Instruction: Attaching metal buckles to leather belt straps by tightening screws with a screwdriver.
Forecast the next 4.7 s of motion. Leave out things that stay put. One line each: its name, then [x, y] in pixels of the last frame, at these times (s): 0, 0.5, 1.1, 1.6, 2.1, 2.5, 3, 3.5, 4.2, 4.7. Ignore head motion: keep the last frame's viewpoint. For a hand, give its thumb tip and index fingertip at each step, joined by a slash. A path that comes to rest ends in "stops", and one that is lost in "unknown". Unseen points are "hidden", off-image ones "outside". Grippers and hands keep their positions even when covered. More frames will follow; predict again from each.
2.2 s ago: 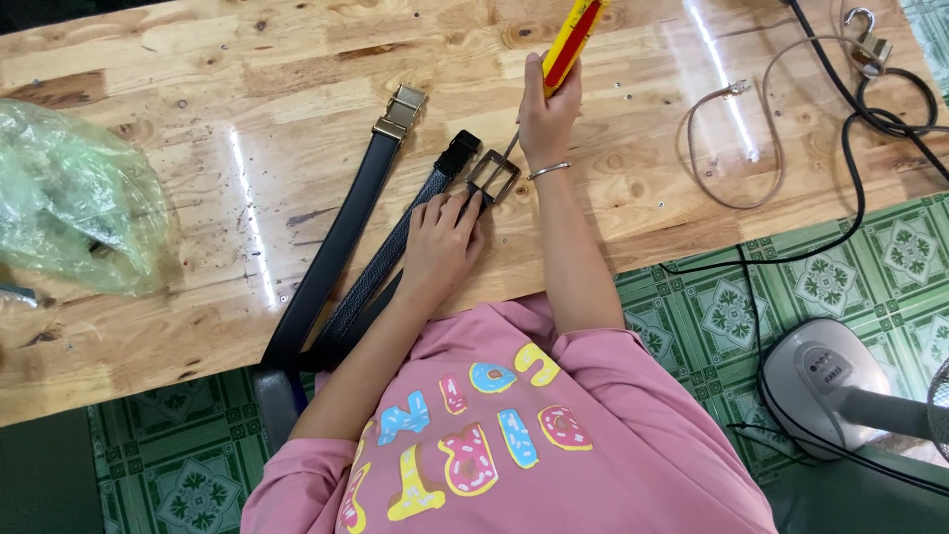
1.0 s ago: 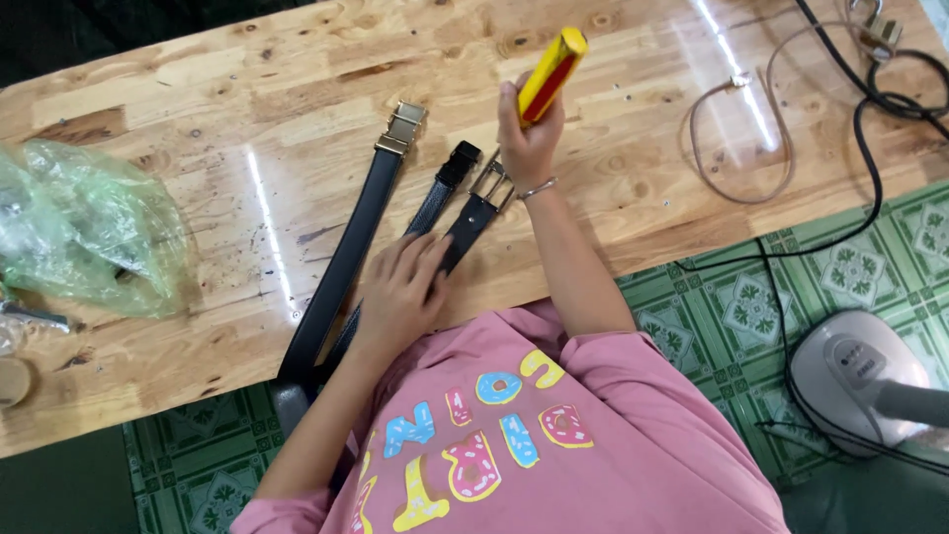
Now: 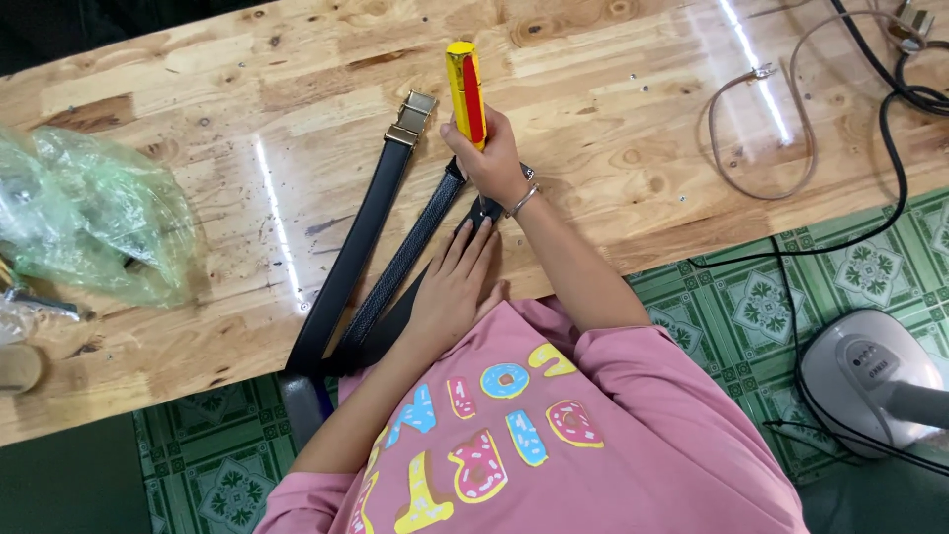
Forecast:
yellow and red screwdriver: [470, 116] [460, 126] [493, 148] [491, 157] [484, 157] [478, 171] [483, 164] [476, 163] [481, 172] [484, 168]
right hand: [443, 125]/[451, 131] [434, 144]/[445, 148] [459, 174]/[489, 90] [504, 141]/[487, 88] [482, 161]/[473, 101] [477, 172]/[464, 119] [480, 160]/[472, 103] [453, 167]/[461, 110] [479, 167]/[474, 115] [475, 186]/[476, 104]

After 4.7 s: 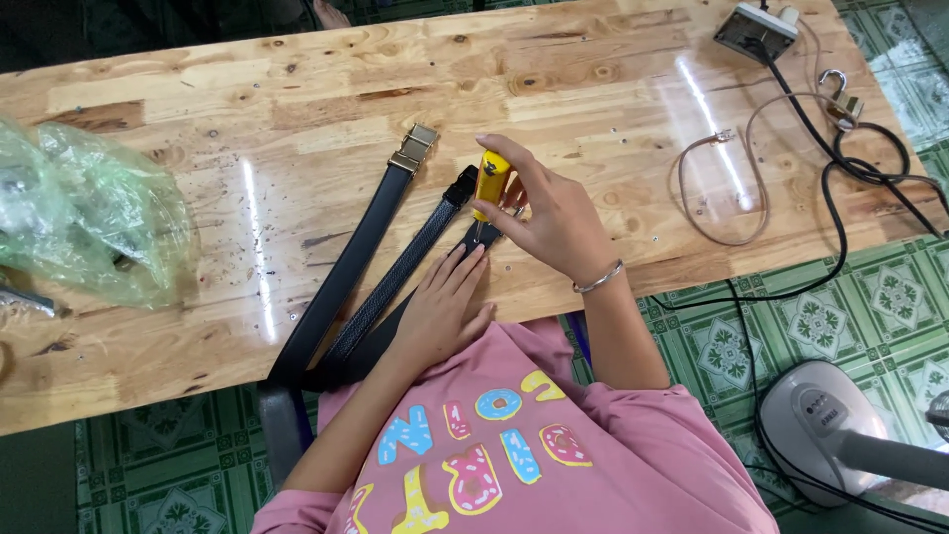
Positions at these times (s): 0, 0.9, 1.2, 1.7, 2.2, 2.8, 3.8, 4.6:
yellow and red screwdriver: [488, 191] [501, 184] [498, 187] [503, 187] [504, 157] [476, 166] [477, 166] [488, 183]
black leather belt with gold clamp buckle: [378, 208] [378, 208] [378, 208] [378, 208] [399, 181] stops
left hand: [493, 309]/[488, 260] [493, 307]/[488, 259] [493, 307]/[487, 259] [494, 306]/[488, 259] [423, 192]/[401, 153] [408, 179]/[402, 154] [413, 181]/[406, 155] [422, 183]/[405, 158]
right hand: [478, 208]/[486, 136] [491, 206]/[495, 129] [488, 205]/[491, 134] [499, 196]/[505, 131] [503, 175]/[538, 149] [477, 185]/[505, 162] [479, 180]/[510, 155] [497, 205]/[502, 185]

